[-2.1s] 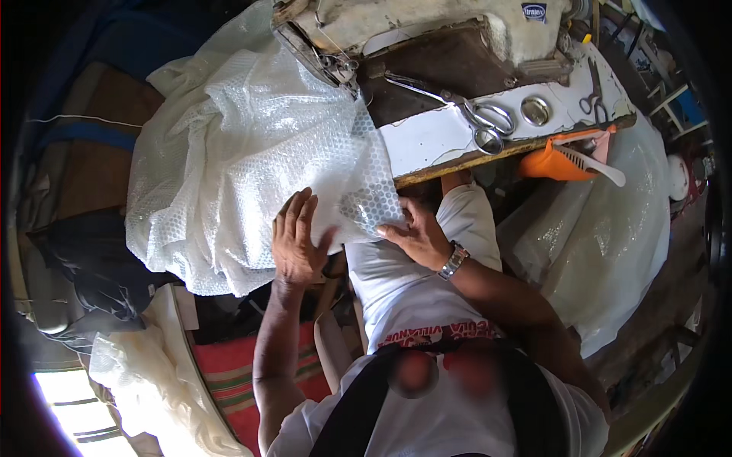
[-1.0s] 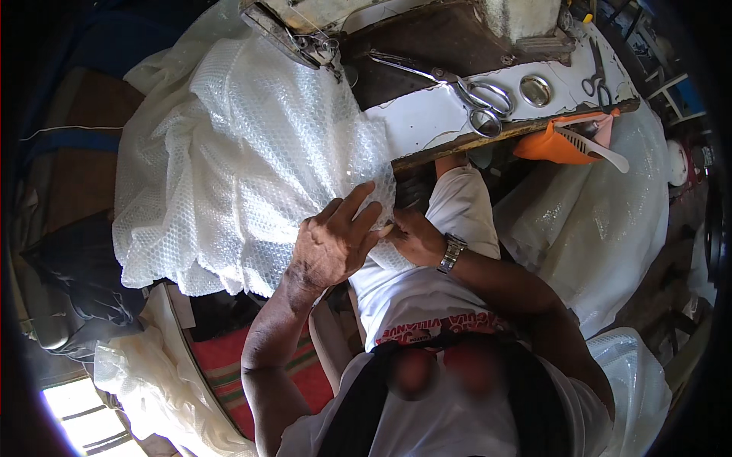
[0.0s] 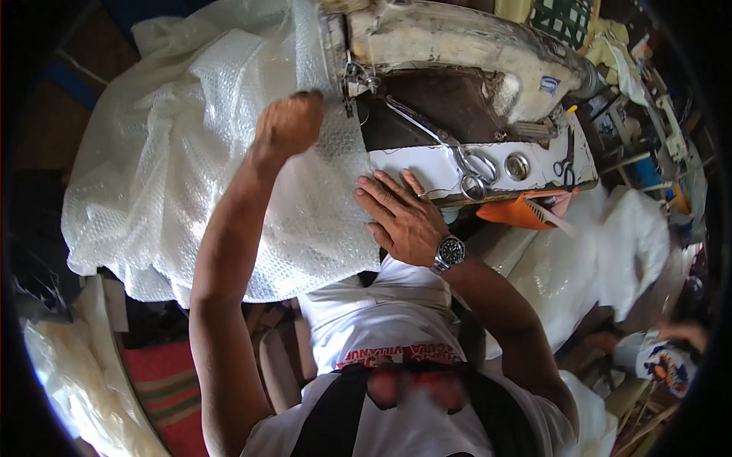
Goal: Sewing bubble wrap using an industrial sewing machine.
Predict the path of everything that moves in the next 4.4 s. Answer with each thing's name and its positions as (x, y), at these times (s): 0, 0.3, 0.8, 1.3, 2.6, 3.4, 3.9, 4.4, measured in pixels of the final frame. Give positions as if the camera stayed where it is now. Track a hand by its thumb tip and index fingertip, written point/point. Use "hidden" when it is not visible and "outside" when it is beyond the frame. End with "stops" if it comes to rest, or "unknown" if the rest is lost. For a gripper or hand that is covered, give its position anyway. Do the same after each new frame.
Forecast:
large sheet of bubble wrap: (223, 166) (212, 163) (221, 162) (227, 165) (219, 152) (215, 161) (221, 153) (231, 150)
left hand: (318, 111)/(317, 102) (346, 80)/(340, 56) (335, 88)/(338, 74) (327, 78)/(336, 64) (318, 101)/(316, 84) (347, 161)/(346, 132) (347, 162)/(345, 131) (350, 161)/(345, 126)
right hand: (371, 225)/(360, 193) (374, 228)/(363, 196) (376, 235)/(368, 199) (371, 228)/(366, 190) (359, 191)/(357, 159) (382, 149)/(362, 128) (381, 150)/(363, 127) (378, 155)/(362, 130)

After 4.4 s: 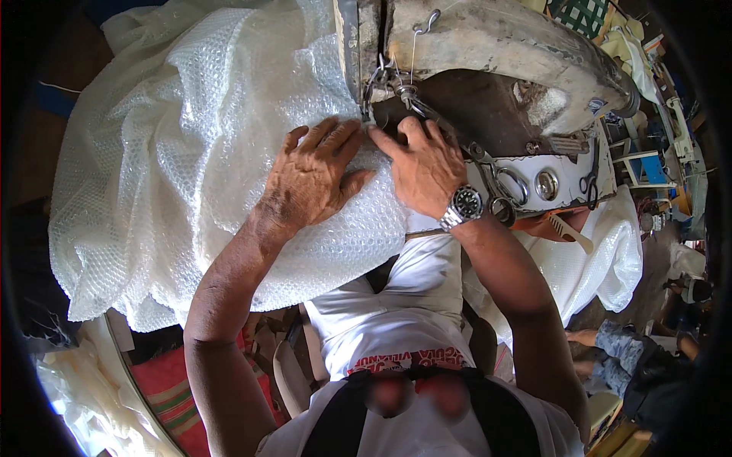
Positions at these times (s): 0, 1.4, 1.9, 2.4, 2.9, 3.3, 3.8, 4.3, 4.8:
large sheet of bubble wrap: (223, 166) (215, 169) (210, 170) (216, 170) (223, 162) (211, 170) (236, 176) (238, 164) (232, 171)
left hand: (367, 174)/(359, 131) (351, 148)/(345, 110) (349, 91)/(352, 75) (345, 86)/(349, 72) (338, 84)/(345, 69) (329, 78)/(334, 57) (199, 201)/(170, 187) (183, 143)/(161, 121) (293, 275)/(302, 248)
right hand: (397, 164)/(378, 133) (398, 147)/(393, 114) (384, 186)/(381, 153) (382, 185)/(381, 151) (380, 183)/(379, 148) (378, 171)/(377, 138) (419, 264)/(420, 242) (403, 298)/(398, 291) (523, 186)/(527, 164)

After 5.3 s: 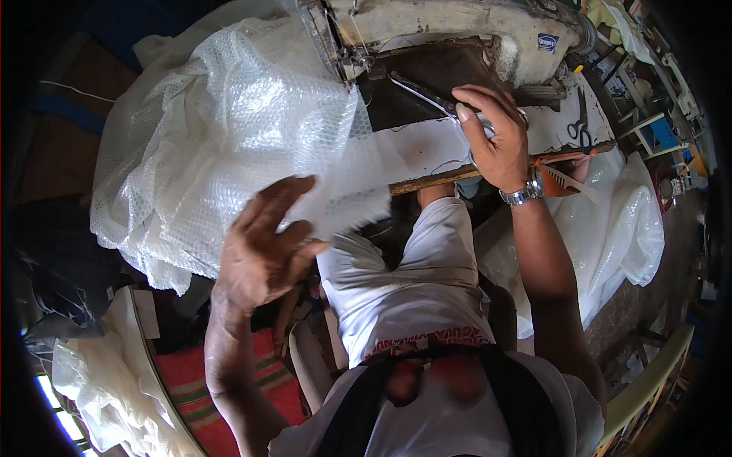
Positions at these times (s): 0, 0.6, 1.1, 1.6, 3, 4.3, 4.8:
left hand: (324, 244)/(301, 230) (406, 250)/(390, 238) (401, 249)/(387, 238) (385, 194)/(384, 185) (345, 85)/(342, 72) stops
right hand: (463, 110)/(459, 91) (369, 134)/(361, 113) (361, 136)/(355, 114) (405, 198)/(380, 170) (406, 180)/(391, 172) (372, 128)/(368, 101) (372, 127)/(369, 105)

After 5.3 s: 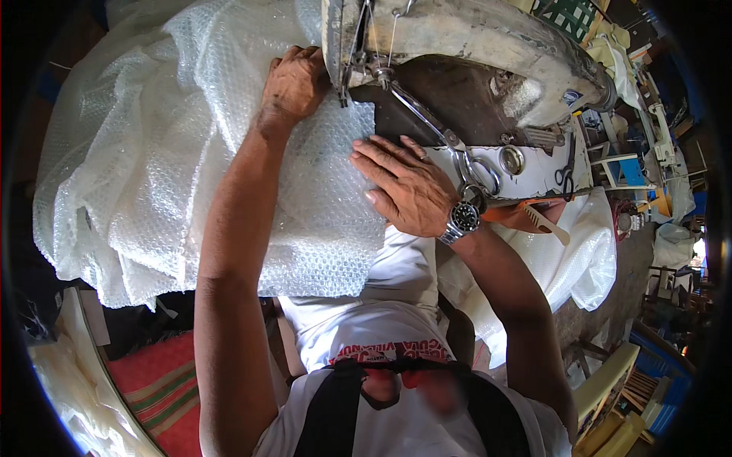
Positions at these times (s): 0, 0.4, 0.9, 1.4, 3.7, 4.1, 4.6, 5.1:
large sheet of bubble wrap: (200, 158) (203, 154) (197, 148) (186, 143) (205, 161) (194, 164) (193, 156) (201, 153)
left hand: (325, 80)/(327, 59) (326, 73)/(330, 60) (320, 54)/(331, 37) (325, 32)/(334, 14) (363, 191)/(346, 142) (326, 122)/(322, 116) (328, 81)/(330, 64) (329, 79)/(332, 62)
right hand: (372, 192)/(358, 157) (372, 193)/(361, 158) (358, 171)/(354, 134) (352, 152)/(355, 118) (392, 215)/(387, 193) (374, 202)/(364, 166) (374, 226)/(365, 183) (373, 240)/(366, 193)

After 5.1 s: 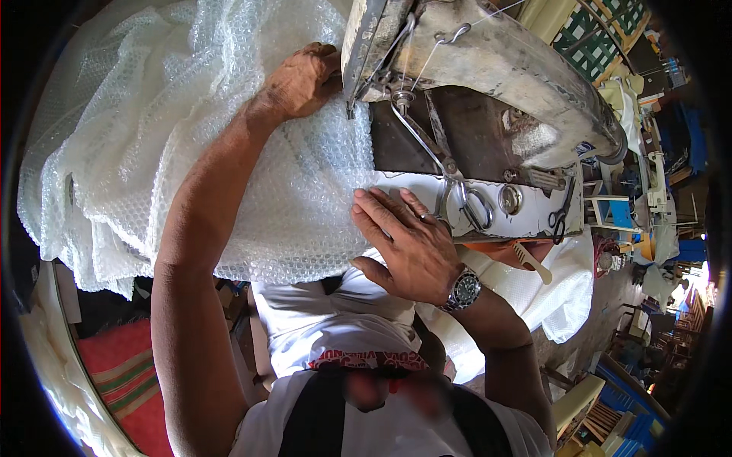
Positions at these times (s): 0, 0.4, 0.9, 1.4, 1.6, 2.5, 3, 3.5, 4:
large sheet of bubble wrap: (192, 143) (191, 138) (191, 130) (182, 116) (175, 113) (168, 125) (178, 131) (181, 129) (193, 124)
left hand: (339, 83)/(346, 64) (342, 75)/(349, 59) (343, 54)/(346, 43) (342, 42)/(342, 31) (342, 40)/(344, 29) (335, 155)/(341, 126) (331, 159)/(341, 135) (329, 163)/(339, 141) (328, 156)/(336, 124)
right hand: (360, 261)/(359, 211) (358, 253)/(359, 202) (351, 233)/(355, 181) (343, 203)/(352, 150) (341, 198)/(351, 148) (361, 145)/(363, 112) (360, 158)/(361, 127) (360, 161)/(359, 129) (354, 158)/(359, 125)

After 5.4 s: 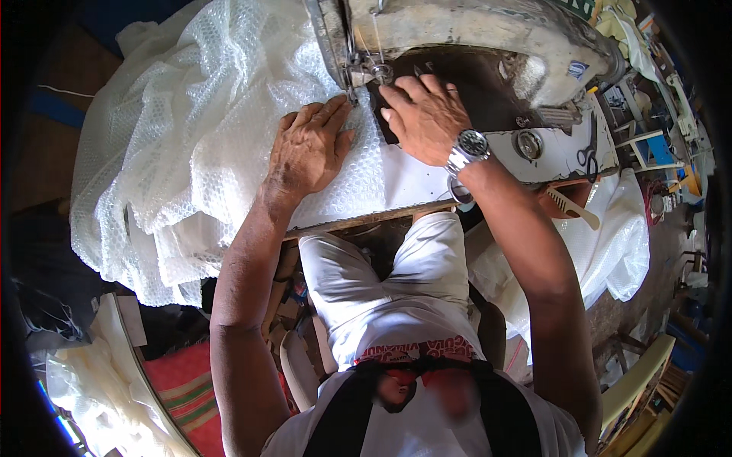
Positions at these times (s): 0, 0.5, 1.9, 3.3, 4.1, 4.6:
large sheet of bubble wrap: (217, 149) (211, 138) (216, 111) (231, 116) (221, 128) (211, 126)
large silver scissors: (455, 171) (464, 129) stops
left hand: (346, 134)/(345, 104) (336, 137)/(340, 104) (190, 214)/(180, 204) (355, 199)/(357, 160) (361, 202)/(369, 171) (349, 146)/(355, 128)
right hand: (392, 116)/(391, 94) (412, 180)/(410, 152) (373, 150)/(366, 130) (520, 164)/(528, 144) (368, 157)/(365, 130) (369, 182)/(363, 146)

